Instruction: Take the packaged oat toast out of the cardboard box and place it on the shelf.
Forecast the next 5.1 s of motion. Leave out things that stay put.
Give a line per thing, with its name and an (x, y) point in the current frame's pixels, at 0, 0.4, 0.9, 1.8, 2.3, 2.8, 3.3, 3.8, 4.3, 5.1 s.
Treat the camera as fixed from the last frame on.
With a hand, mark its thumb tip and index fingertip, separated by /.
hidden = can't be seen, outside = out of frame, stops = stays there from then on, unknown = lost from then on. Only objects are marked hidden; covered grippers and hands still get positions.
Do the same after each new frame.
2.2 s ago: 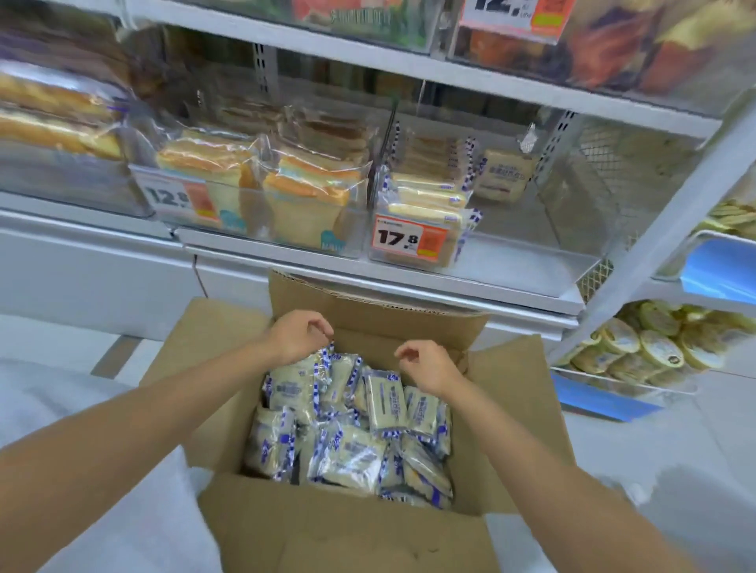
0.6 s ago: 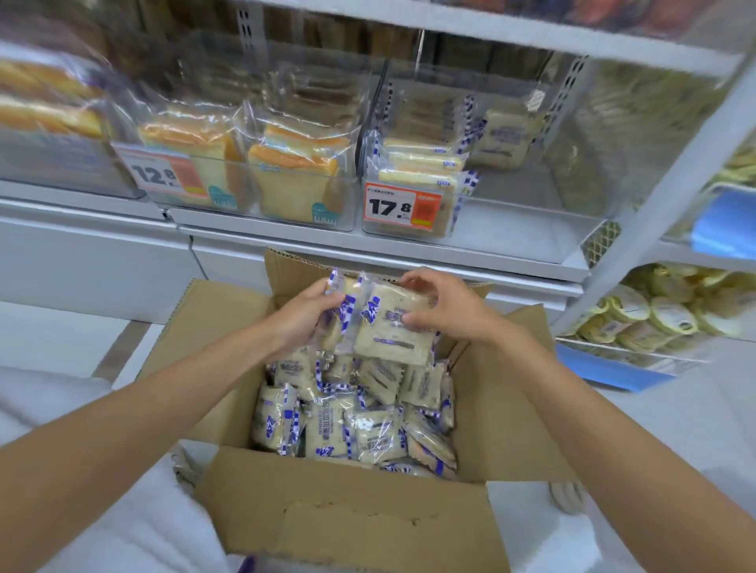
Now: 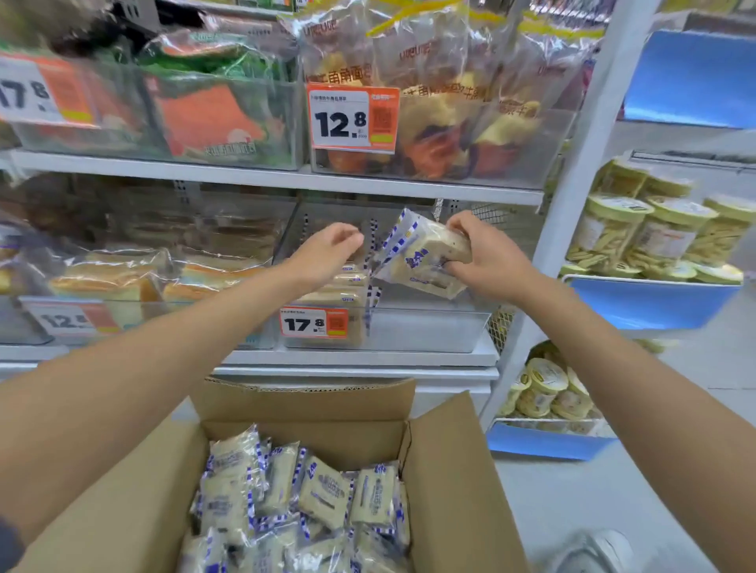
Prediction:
blue-trimmed oat toast packet: (423, 254) (417, 281) (409, 263) (414, 259) stops
blue-trimmed oat toast packet: (323, 493) (323, 493) (323, 493) (323, 493) (323, 493) (323, 493) (316, 480) (248, 474) (235, 451) hidden
blue-trimmed oat toast packet: (323, 558) (323, 558) (323, 558) (323, 558) (323, 558) (323, 558) (323, 558) outside (316, 457) (315, 360)
left hand: (363, 235)/(362, 235) (381, 279)/(376, 255) (374, 269)/(376, 251) (338, 295)/(356, 283) (312, 279)/(322, 277) (212, 452)/(216, 455) (259, 462)/(258, 445) (240, 467)/(228, 471) (228, 452)/(225, 442) (290, 366)/(293, 356)
right hand: (443, 266)/(445, 237) (415, 286)/(419, 257) (397, 268)/(413, 224) (362, 276)/(363, 278) (367, 289)/(364, 279) (336, 474)/(334, 462) (330, 473)/(329, 464) (335, 559)/(319, 528) (324, 460)/(326, 400) (365, 316)/(356, 329)

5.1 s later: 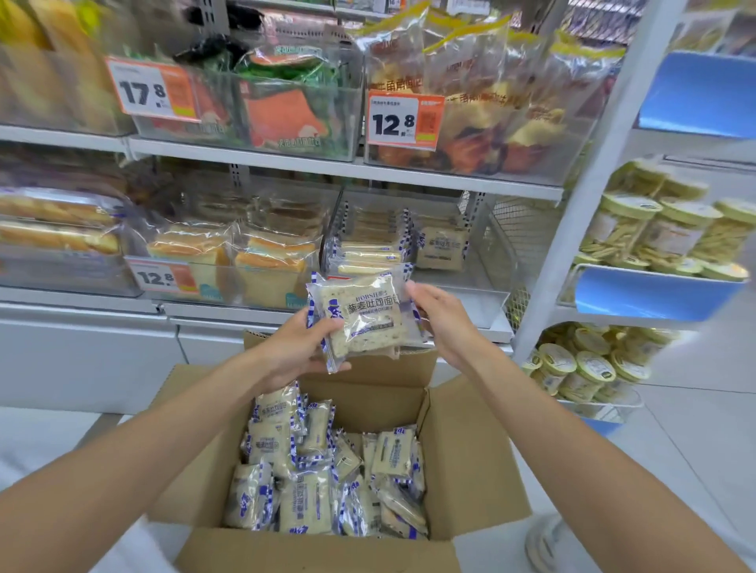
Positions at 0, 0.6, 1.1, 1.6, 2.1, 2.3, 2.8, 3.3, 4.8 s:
blue-trimmed oat toast packet: (366, 314) (404, 278) (441, 261) (431, 263) stops
left hand: (343, 320)/(344, 315) (393, 286)/(390, 266) (390, 258)/(384, 241) (390, 253)/(386, 239) (391, 253)/(386, 239) (390, 253)/(387, 239) (393, 252)/(387, 238) (388, 248)/(386, 244) (285, 399)/(283, 417)
right hand: (405, 285)/(396, 295) (407, 296)/(412, 270) (446, 279)/(456, 253) (421, 275)/(432, 225) (422, 276)/(429, 223) (421, 269)/(425, 217) (422, 277)/(420, 219) (422, 247)/(430, 235) (323, 403)/(323, 398)

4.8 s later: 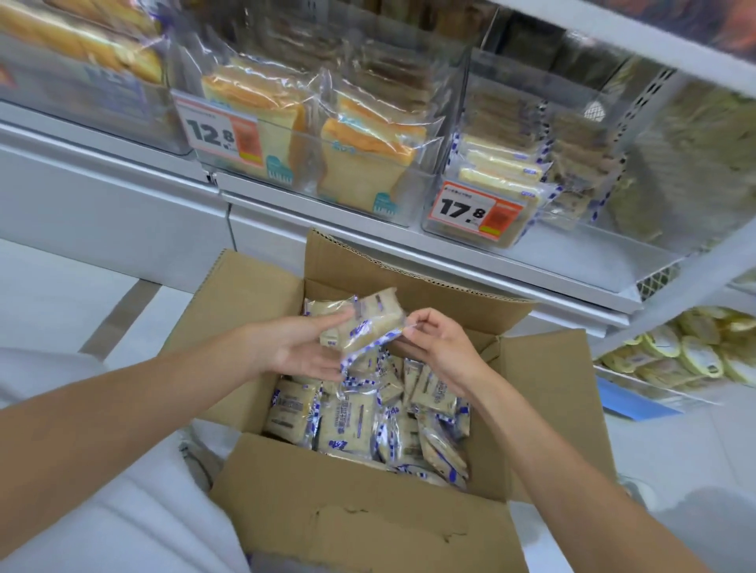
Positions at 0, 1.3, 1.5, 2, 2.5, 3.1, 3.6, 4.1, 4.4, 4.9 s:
blue-trimmed oat toast packet: (369, 325) (299, 319) (359, 302) hidden hidden hidden hidden hidden hidden hidden
blue-trimmed oat toast packet: hidden (394, 341) (408, 333) (621, 162) (562, 205) (564, 204) (577, 203) stops
blue-trimmed oat toast packet: hidden hidden hidden (328, 326) (328, 326) (328, 326) (328, 326) (328, 326) (331, 334) (259, 323)
left hand: (359, 324)/(346, 338) (296, 292)/(301, 298) (396, 297)/(383, 295) (608, 183)/(576, 125) (555, 167)/(530, 149) (552, 168)/(529, 151) (555, 159)/(540, 159) (297, 307)/(294, 312) (293, 304)/(292, 305) (261, 304)/(244, 311)
right hand: (401, 338)/(401, 332) (420, 341)/(405, 331) (429, 323)/(423, 307) (630, 191)/(656, 140) (558, 219)/(573, 157) (537, 214)/(568, 138) (586, 171)/(587, 165) (366, 336)/(376, 322) (339, 333)/(352, 325) (311, 388)/(330, 379)

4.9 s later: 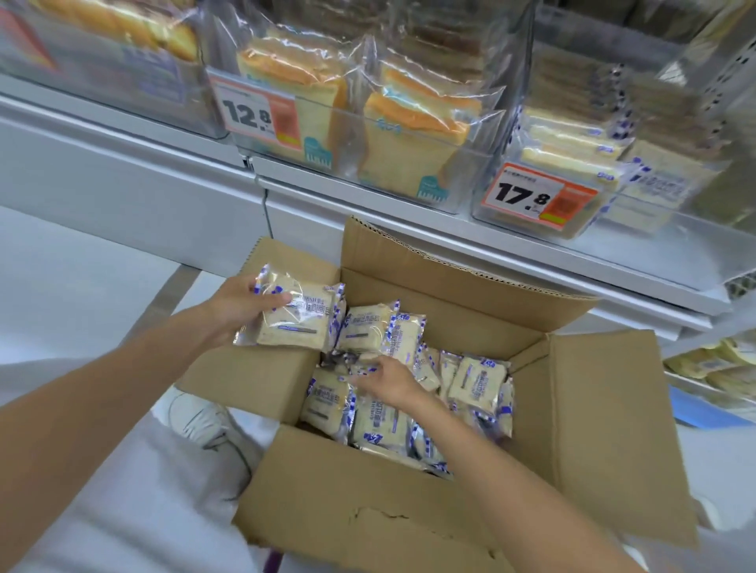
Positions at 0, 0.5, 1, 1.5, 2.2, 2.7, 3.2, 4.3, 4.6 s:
blue-trimmed oat toast packet: (295, 313) (333, 308) hidden hidden hidden hidden hidden hidden hidden
blue-trimmed oat toast packet: (383, 419) (410, 334) (571, 254) (648, 201) (645, 200) (638, 207) (655, 215) stops
blue-trimmed oat toast packet: hidden hidden (407, 339) (407, 339) (407, 339) (407, 339) (407, 339) (417, 332) (391, 328)
left hand: (297, 295)/(280, 301) (334, 294)/(329, 293) (601, 264)/(550, 204) (609, 167)/(602, 126) (612, 165)/(582, 134) (610, 165)/(579, 136) (617, 167)/(606, 132) (331, 322)/(336, 318) (377, 332)/(360, 298)
right hand: (347, 381)/(366, 371) (443, 334)/(449, 323) (569, 285)/(590, 207) (653, 216)/(667, 152) (630, 210)/(662, 122) (632, 210)/(676, 134) (713, 149)/(699, 131) (425, 348)/(429, 338) (409, 342)/(406, 318)

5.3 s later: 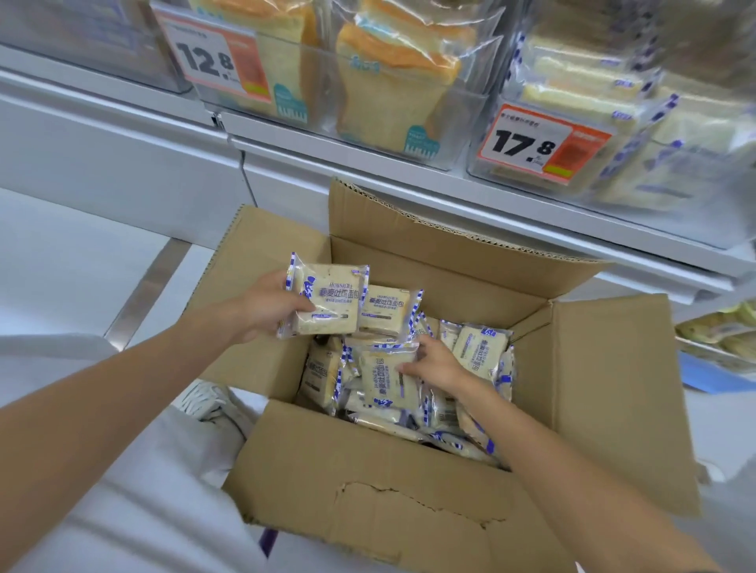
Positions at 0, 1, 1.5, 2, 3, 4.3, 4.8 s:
blue-trimmed oat toast packet: (390, 376) outside outside (728, 142) (690, 160) (679, 175) (679, 175)
left hand: (312, 308)/(319, 288) outside/(739, 103) (646, 98)/(641, 101) (665, 74)/(660, 83) (671, 66)/(644, 53) (322, 300)/(328, 299) (374, 307)/(367, 301)
right hand: (397, 370)/(409, 353) (729, 192)/outside outside (717, 122)/(695, 109) (684, 95)/(685, 67) (407, 314)/(423, 317) (420, 323)/(418, 316)

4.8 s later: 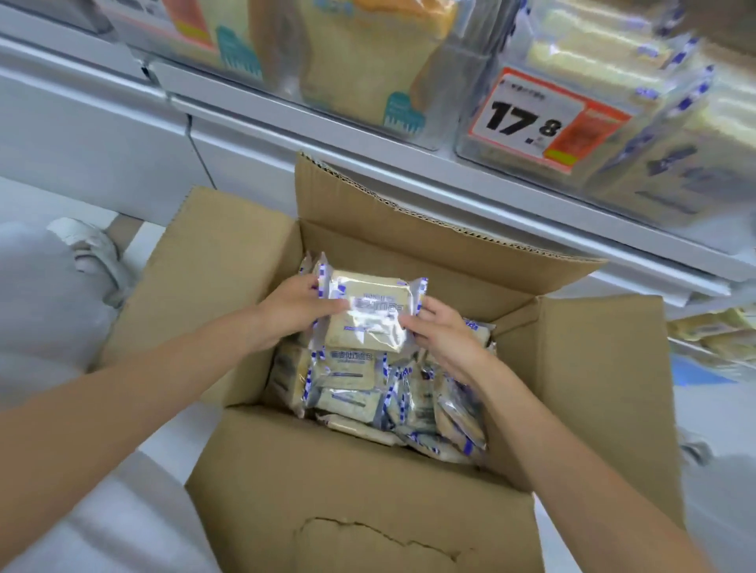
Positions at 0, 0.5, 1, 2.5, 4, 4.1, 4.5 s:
blue-trimmed oat toast packet: (370, 312) (304, 287) (422, 296) hidden hidden hidden hidden
blue-trimmed oat toast packet: (347, 369) (349, 381) (504, 292) outside hidden hidden hidden
left hand: (348, 304)/(341, 296) (284, 286)/(284, 270) (486, 264)/(462, 256) outside/(698, 39) outside (675, 39)/(664, 37) (334, 283)/(326, 280)
right hand: (398, 322)/(397, 312) (362, 387)/(368, 363) (515, 301)/(515, 271) outside (754, 40)/outside (697, 89)/(703, 80) (423, 338)/(420, 326)

